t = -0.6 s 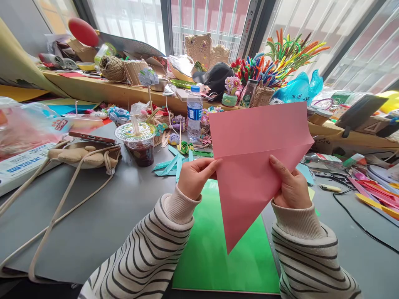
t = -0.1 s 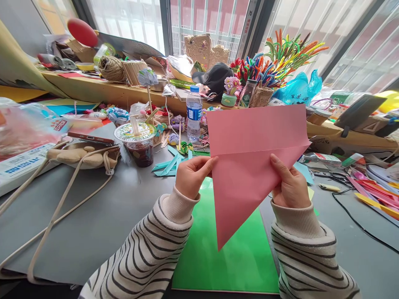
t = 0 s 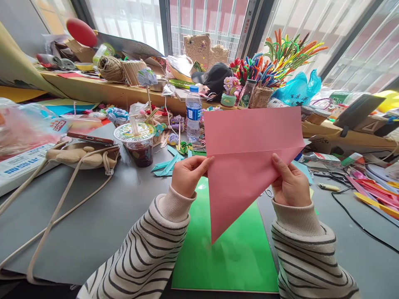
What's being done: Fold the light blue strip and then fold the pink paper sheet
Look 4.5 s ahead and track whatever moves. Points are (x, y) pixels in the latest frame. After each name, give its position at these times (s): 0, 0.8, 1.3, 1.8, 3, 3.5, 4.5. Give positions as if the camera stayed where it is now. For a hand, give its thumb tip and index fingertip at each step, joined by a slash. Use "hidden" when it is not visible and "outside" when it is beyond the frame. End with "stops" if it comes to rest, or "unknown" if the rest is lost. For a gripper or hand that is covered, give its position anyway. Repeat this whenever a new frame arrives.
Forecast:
pink paper sheet: (245, 162) (226, 185) (223, 187) (221, 213) (219, 211) (213, 205) (213, 206)
left hand: (214, 161)/(213, 163) (204, 169)/(202, 172) (203, 170)/(201, 173) (208, 190)/(205, 196) (205, 189)/(202, 195) (200, 184)/(198, 186) (197, 188)/(193, 180)
right hand: (274, 157)/(275, 153) (273, 161)/(269, 166) (273, 161)/(269, 170) (245, 210)/(235, 200) (247, 217)/(244, 195) (240, 209)/(231, 202) (239, 210)/(233, 199)

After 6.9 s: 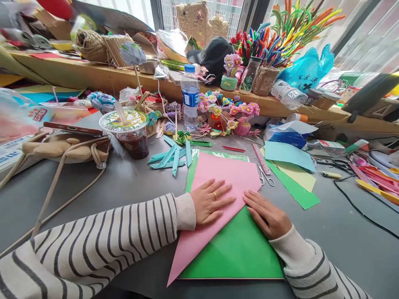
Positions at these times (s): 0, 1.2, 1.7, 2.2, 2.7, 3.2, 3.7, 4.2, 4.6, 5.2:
pink paper sheet: (211, 202) (213, 199) (212, 199) (212, 200) (213, 198) (213, 198) (214, 199) (213, 196) (215, 193) (216, 191)
right hand: (252, 211)/(242, 198) (244, 241)/(230, 215) (243, 247)/(228, 217) (238, 256)/(220, 227) (225, 279)/(203, 245) outside/(181, 263) outside/(174, 270) (208, 281)/(197, 234) (200, 272)/(197, 220) (224, 245)/(223, 245)

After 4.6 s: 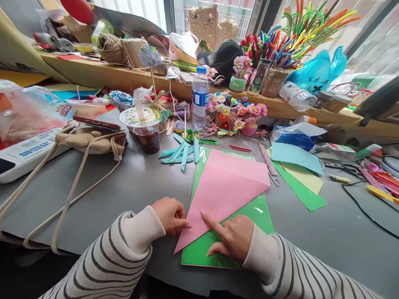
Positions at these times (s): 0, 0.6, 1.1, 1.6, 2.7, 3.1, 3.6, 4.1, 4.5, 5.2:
pink paper sheet: (222, 189) (223, 186) (226, 196) (228, 202) (237, 196) (235, 195) (236, 196) (245, 182) (248, 174) (238, 156)
left hand: (194, 226)/(181, 227) (199, 224)/(194, 229) (215, 231)/(208, 235) (219, 236)/(212, 244) (217, 191)/(212, 195) (213, 185)/(210, 187) (214, 186)/(209, 189) (220, 194)/(217, 196) (227, 190)/(223, 193) (228, 188)/(223, 194)
right hand: (206, 261)/(204, 214) (230, 237)/(228, 238) (225, 234)/(223, 246) (236, 230)/(234, 235) (263, 209)/(256, 202) (265, 188)/(262, 184) (264, 188)/(265, 193) (268, 188)/(267, 182) (253, 192)/(252, 188) (241, 200)/(238, 204)

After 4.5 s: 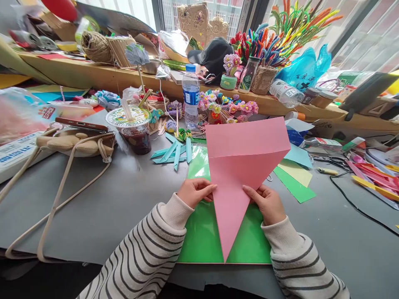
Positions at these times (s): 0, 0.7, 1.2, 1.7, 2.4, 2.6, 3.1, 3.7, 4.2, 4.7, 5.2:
pink paper sheet: (240, 170) (229, 154) (226, 166) (222, 163) (223, 162) (223, 162) (221, 181) (217, 184) (223, 183) (234, 192) (232, 190)
left hand: (219, 187)/(215, 190) (220, 185)/(215, 191) (220, 184)/(217, 188) (224, 189)/(218, 195) (223, 189)/(218, 195) (223, 189)/(218, 195) (214, 215)/(206, 218) (194, 218)/(184, 222) (181, 187)/(175, 190) (193, 197)/(186, 203) (191, 217)/(187, 209)
right hand: (245, 188)/(245, 184) (233, 197)/(230, 201) (231, 193)/(232, 196) (234, 186)/(230, 191) (233, 191)/(229, 194) (232, 191)/(229, 194) (244, 177)/(241, 178) (257, 173)/(258, 179) (266, 203)/(269, 215) (203, 231)/(196, 195) (204, 222)/(201, 188)

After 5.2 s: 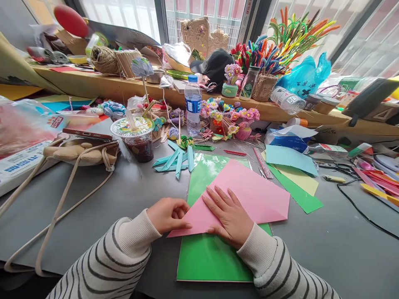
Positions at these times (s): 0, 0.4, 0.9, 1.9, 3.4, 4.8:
pink paper sheet: (236, 199) (236, 200) (238, 200) (232, 190) (226, 187) (219, 185)
left hand: (193, 229)/(190, 220) (192, 231)/(187, 226) (193, 221)/(183, 232) (194, 212)/(187, 221) (231, 250)/(229, 214) (236, 241)/(229, 210)
right hand: (207, 234)/(204, 197) (207, 233)/(204, 197) (218, 208)/(219, 184) (247, 230)/(237, 212) (232, 210)/(233, 215) (272, 173)/(272, 170)

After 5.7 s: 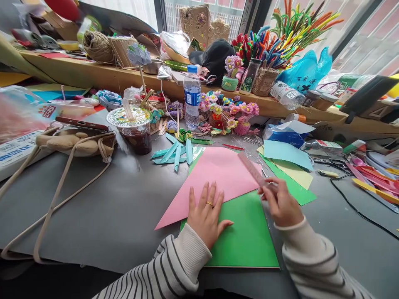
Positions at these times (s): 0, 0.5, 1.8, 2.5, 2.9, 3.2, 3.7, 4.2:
pink paper sheet: (213, 181) (214, 180) (218, 182) (234, 186) (240, 187) (240, 188) (239, 187) (231, 187)
small pink ruler: (252, 171) (229, 192) (268, 183) (223, 202) (220, 209) (223, 215) (225, 222) (217, 209)
left hand: (234, 222)/(225, 192) (231, 220)/(223, 190) (229, 228)/(225, 196) (222, 170)/(230, 162) (236, 194)/(244, 180) (237, 194)/(245, 180) (238, 193)/(243, 178) (230, 185)/(240, 169)
right hand: (265, 188)/(264, 182) (235, 201)/(242, 209) (273, 197)/(277, 205) (236, 203)/(230, 204) (230, 211)/(225, 207) (230, 221)/(225, 213) (236, 226)/(228, 219) (231, 210)/(224, 208)

